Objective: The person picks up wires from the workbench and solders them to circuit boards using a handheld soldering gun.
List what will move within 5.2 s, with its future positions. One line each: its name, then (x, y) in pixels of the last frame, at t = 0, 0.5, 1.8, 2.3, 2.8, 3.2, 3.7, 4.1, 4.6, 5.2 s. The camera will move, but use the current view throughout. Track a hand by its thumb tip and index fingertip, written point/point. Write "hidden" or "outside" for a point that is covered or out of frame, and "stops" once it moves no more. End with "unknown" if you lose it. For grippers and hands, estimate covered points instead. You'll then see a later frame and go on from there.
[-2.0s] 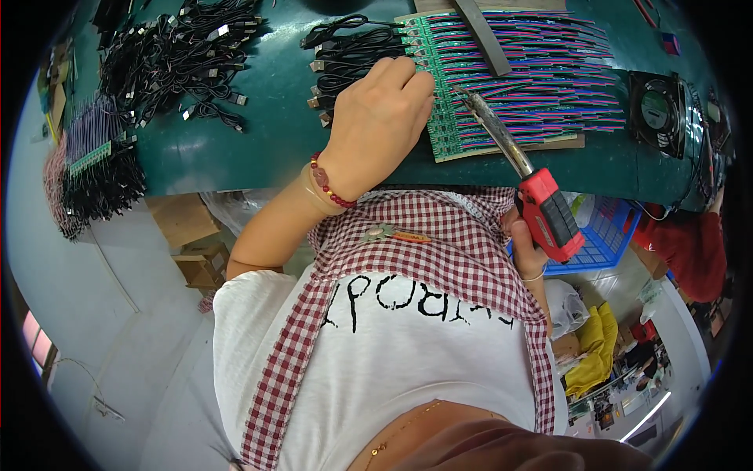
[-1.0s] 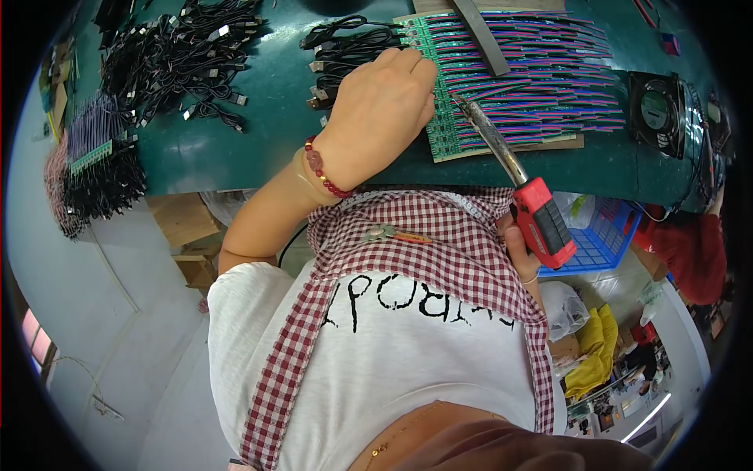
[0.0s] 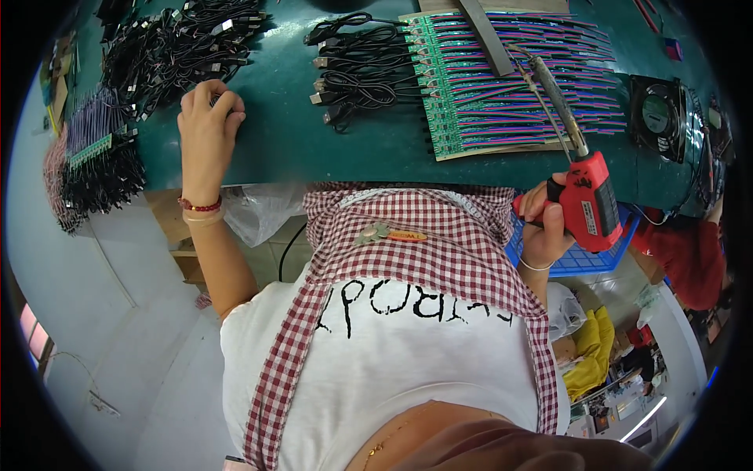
red soldering gun: (589, 200) (592, 199) (580, 108) (546, 114) (551, 121) (554, 142) (566, 130) (541, 120) (586, 156) (545, 216)
black USB cable: (216, 101) (231, 110) (405, 147) (411, 148) (417, 163) (414, 163) (428, 157) (419, 159) (331, 117) (331, 117)
left hand: (235, 112)/(238, 100) (243, 95)/(231, 97) (434, 146)/(425, 141) (445, 147)/(440, 150) (445, 163)/(443, 153) (449, 170)/(444, 163) (442, 146)/(441, 141) (446, 152)/(444, 141) (428, 107)/(424, 100) (428, 106)/(423, 103)
right hand: (555, 205)/(556, 171) (558, 204)/(558, 169) (503, 128)/(530, 103) (465, 144)/(492, 93) (475, 152)/(490, 117) (477, 167)/(482, 145) (482, 148)/(514, 109) (470, 160)/(489, 115) (538, 172)/(547, 137) (508, 224)/(514, 210)

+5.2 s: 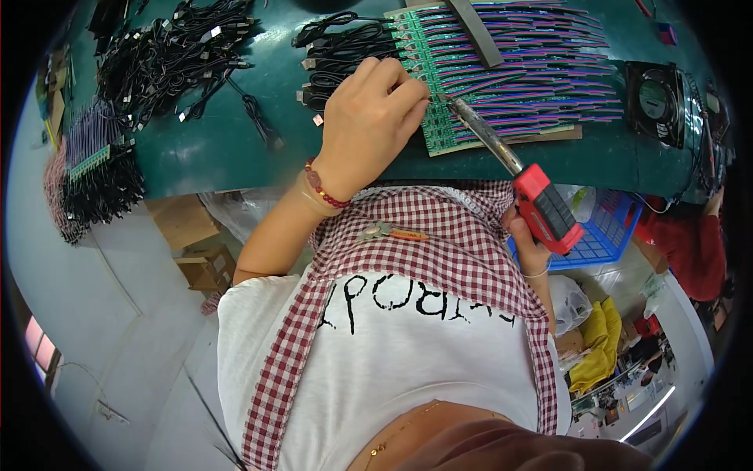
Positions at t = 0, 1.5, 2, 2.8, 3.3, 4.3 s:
red soldering gun: (546, 208) (549, 218) (566, 215) (593, 200) (533, 118) (547, 123)
black USB cable: (255, 112) (255, 112) (255, 112) (244, 118) (385, 170) (412, 170)
left hand: (420, 101)/(415, 99) (419, 95)/(419, 91) (387, 95)/(395, 85) (255, 98)/(244, 108) (411, 168)/(409, 156) (452, 161)/(440, 163)
right hand: (509, 218)/(514, 204) (503, 229)/(508, 215) (528, 223)/(534, 186) (564, 210)/(561, 172) (449, 150)/(472, 109) (466, 161)/(491, 106)

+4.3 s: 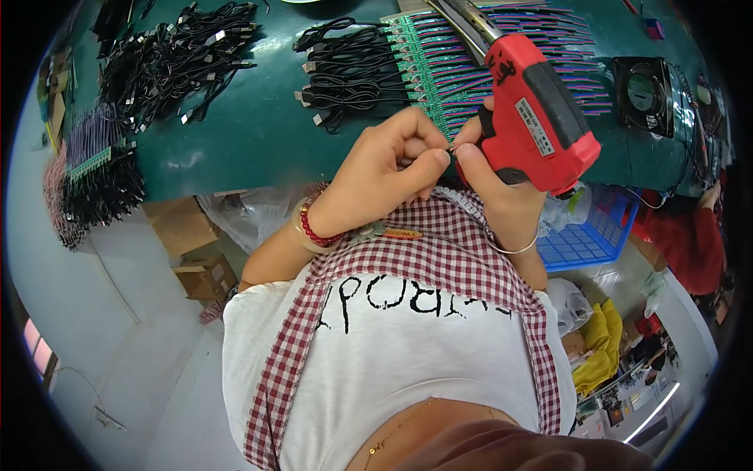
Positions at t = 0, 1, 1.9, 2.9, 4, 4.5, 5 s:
red soldering gun: (537, 115) (520, 104) (536, 214) (535, 220) (550, 220) (556, 214) (569, 204)
black USB cable: (409, 161) (433, 132) (427, 109) hidden hidden hidden (344, 125)
left hand: (448, 156)/(436, 158) (430, 130)/(428, 125) (422, 115)/(417, 115) (418, 108)/(415, 104) (415, 106)/(414, 102) (415, 109)/(413, 101) (223, 90)/(216, 81)
right hand: (461, 155)/(482, 103) (466, 143)/(469, 134) (497, 227)/(503, 216) (496, 231)/(502, 221) (507, 231)/(512, 216) (518, 224)/(522, 189) (537, 211)/(537, 178)

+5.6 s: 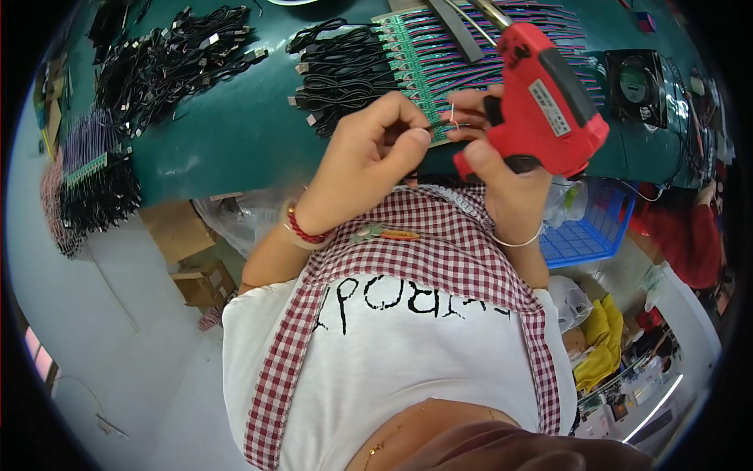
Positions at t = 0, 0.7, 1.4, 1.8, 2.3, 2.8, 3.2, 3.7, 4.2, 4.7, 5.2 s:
red soldering gun: (547, 104) (528, 119) (526, 105) (532, 97) (536, 120) (533, 123) (529, 111) (523, 103) (521, 112) (518, 112) (547, 152)
black USB cable: (397, 138) (409, 182) (435, 161) (415, 155) (434, 166) (414, 159) (432, 149) (446, 142) (447, 146) (451, 156) (316, 139)
left hand: (422, 133)/(419, 132) (443, 147)/(436, 164) (447, 145)/(444, 165) (441, 148)/(435, 144) (440, 151)/(437, 165) (447, 156)/(442, 151) (431, 145)/(432, 140) (433, 144)/(438, 142) (433, 152)/(440, 145) (435, 169)/(449, 159) (414, 123)/(410, 121)
right hand: (475, 138)/(496, 85) (463, 156)/(479, 116) (463, 140)/(466, 124) (478, 138)/(485, 99) (466, 150)/(467, 135) (458, 155)/(478, 104) (460, 145)/(478, 111) (458, 142)/(474, 103) (460, 147)/(477, 108) (462, 148)/(472, 116) (502, 168)/(506, 139)

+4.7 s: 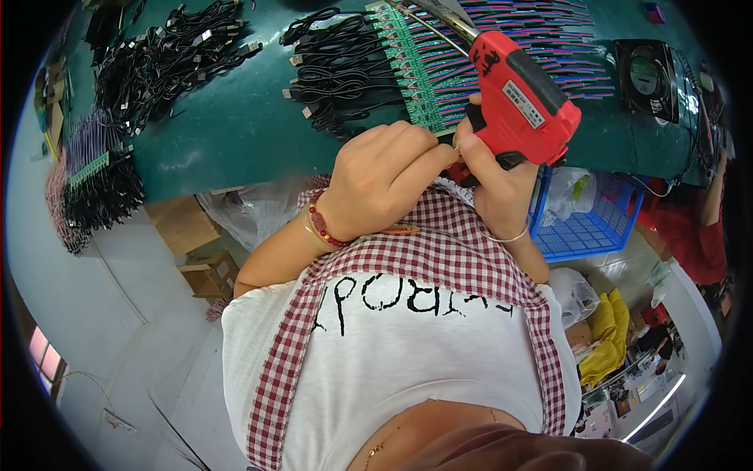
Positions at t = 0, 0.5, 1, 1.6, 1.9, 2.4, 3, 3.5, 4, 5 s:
red soldering gun: (521, 100) (554, 142) (544, 208) (550, 211) (546, 215) (540, 215) (548, 218) (581, 203) (587, 192) (528, 99)
black USB cable: (452, 147) (313, 133) (314, 129) (314, 129) (312, 124) (324, 128) (325, 128) (333, 129) stops
black USB cable: hidden hidden hidden hidden hidden hidden hidden hidden (248, 86) (391, 138)
left hand: (435, 162)/(448, 150) (412, 113)/(408, 112) (413, 113)/(410, 110) (416, 117)/(411, 111) (411, 115)/(410, 110) (414, 114)/(413, 106) (412, 113)/(411, 106) (254, 41)/(255, 21) (235, 84)/(225, 78) (422, 133)/(421, 143)
right hand: (463, 139)/(473, 105) (506, 159)/(511, 128) (504, 224)/(509, 207) (510, 225)/(520, 192) (505, 228)/(508, 210) (501, 227)/(504, 216) (508, 229)/(512, 210) (551, 213)/(550, 178) (558, 199)/(555, 164) (461, 144)/(470, 100)

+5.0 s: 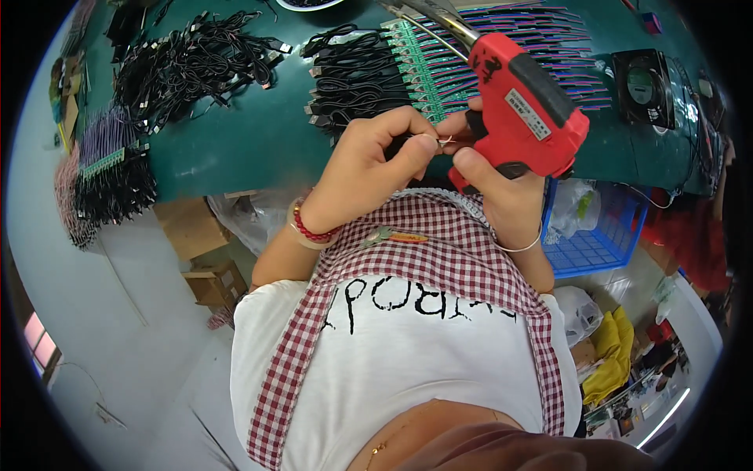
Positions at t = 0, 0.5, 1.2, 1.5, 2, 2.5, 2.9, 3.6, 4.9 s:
red soldering gun: (526, 108) (576, 97) (513, 118) (539, 105) (532, 119) (511, 121) (530, 123) (544, 223) (538, 230)
black USB cable: (401, 145) (404, 155) (412, 159) (447, 148) (452, 151) (446, 148) (434, 139) (334, 137) (334, 140)
left hand: (430, 140)/(429, 150) (431, 143)/(427, 153) (440, 153)/(439, 167) (435, 153)/(438, 144) (437, 158)/(437, 151) (434, 148)/(429, 147) (428, 142)/(426, 139) (426, 132)/(418, 134) (421, 137)/(423, 131)
right hand: (465, 150)/(474, 110) (507, 118)/(518, 100) (460, 152)/(465, 135) (475, 140)/(489, 108) (463, 151)/(480, 120) (459, 156)/(467, 135) (476, 152)/(489, 127) (505, 237)/(511, 223) (501, 242)/(507, 231)

